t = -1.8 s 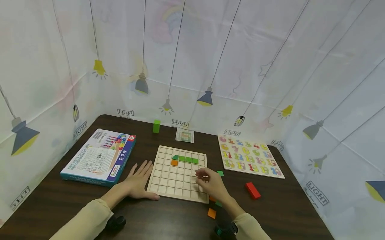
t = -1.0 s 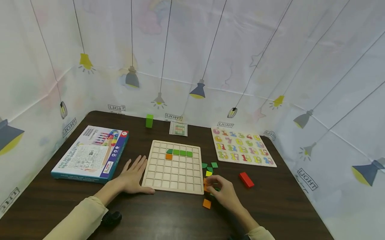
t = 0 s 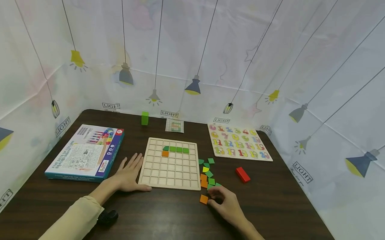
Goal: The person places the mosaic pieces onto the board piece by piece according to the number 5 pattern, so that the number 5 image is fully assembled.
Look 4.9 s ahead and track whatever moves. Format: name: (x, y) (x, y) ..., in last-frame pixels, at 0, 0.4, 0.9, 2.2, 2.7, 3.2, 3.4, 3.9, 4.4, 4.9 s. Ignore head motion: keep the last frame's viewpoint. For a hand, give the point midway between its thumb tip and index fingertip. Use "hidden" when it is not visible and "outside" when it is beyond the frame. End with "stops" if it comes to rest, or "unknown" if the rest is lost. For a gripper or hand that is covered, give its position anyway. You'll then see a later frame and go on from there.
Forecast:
orange square tile: (204, 199) (204, 199) (204, 198) (184, 174) (181, 167) (172, 162) (170, 161) (165, 160) stops
right hand: (214, 193) (211, 196) (211, 194) (192, 169) (188, 163) (181, 159) (178, 158) (174, 156) (173, 157) (178, 158)

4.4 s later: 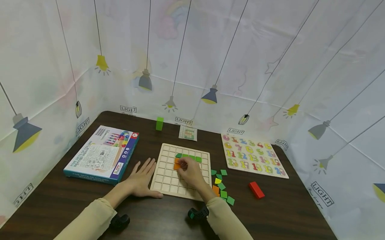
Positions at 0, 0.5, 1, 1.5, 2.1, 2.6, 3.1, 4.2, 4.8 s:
orange square tile: (215, 188) (215, 188) (215, 188) (215, 188) (215, 188) (215, 188) (215, 187) (216, 183) (206, 177)
right hand: (185, 164) (190, 165) (201, 169) (214, 174) (221, 179) (224, 185) (223, 185) (222, 181) (213, 173)

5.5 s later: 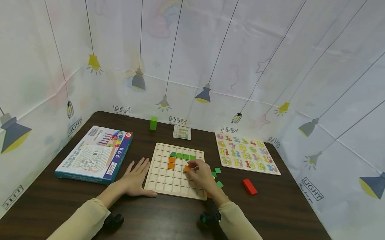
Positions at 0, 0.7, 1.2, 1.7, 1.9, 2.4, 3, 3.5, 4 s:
orange square tile: (188, 169) (179, 167) stops
right hand: (195, 165) (187, 163) (186, 164) (186, 164) (189, 164) (201, 168) (211, 178) (216, 185) (216, 189)

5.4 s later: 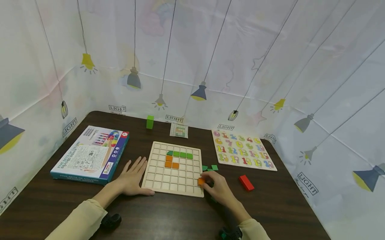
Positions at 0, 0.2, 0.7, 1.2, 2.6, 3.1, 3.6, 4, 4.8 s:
orange square tile: (202, 181) (198, 179) (192, 173) (186, 168) (183, 166) stops
right hand: (207, 178) (204, 176) (199, 169) (194, 164) (189, 163) (196, 160) (206, 161) (213, 162) (216, 170)

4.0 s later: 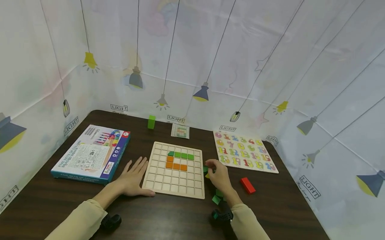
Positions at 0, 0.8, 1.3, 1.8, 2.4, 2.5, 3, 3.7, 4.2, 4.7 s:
yellow quarter-circle tile: (208, 176) (208, 176) (208, 176) (208, 177) (208, 177) (208, 177) (208, 174) (194, 170) (190, 168) (189, 168)
right hand: (214, 164) (217, 171) (213, 173) (211, 174) (214, 173) (214, 172) (213, 171) (201, 166) (197, 164) (196, 164)

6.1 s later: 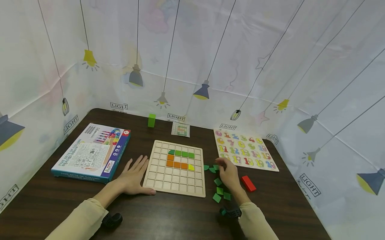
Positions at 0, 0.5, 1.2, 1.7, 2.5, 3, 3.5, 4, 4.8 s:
green square tile: (216, 167) (216, 167) (216, 168) (217, 168) (201, 170) (193, 172) stops
right hand: (224, 161) (225, 162) (224, 166) (224, 166) (209, 167) (202, 168) (199, 170) (200, 170) (221, 171)

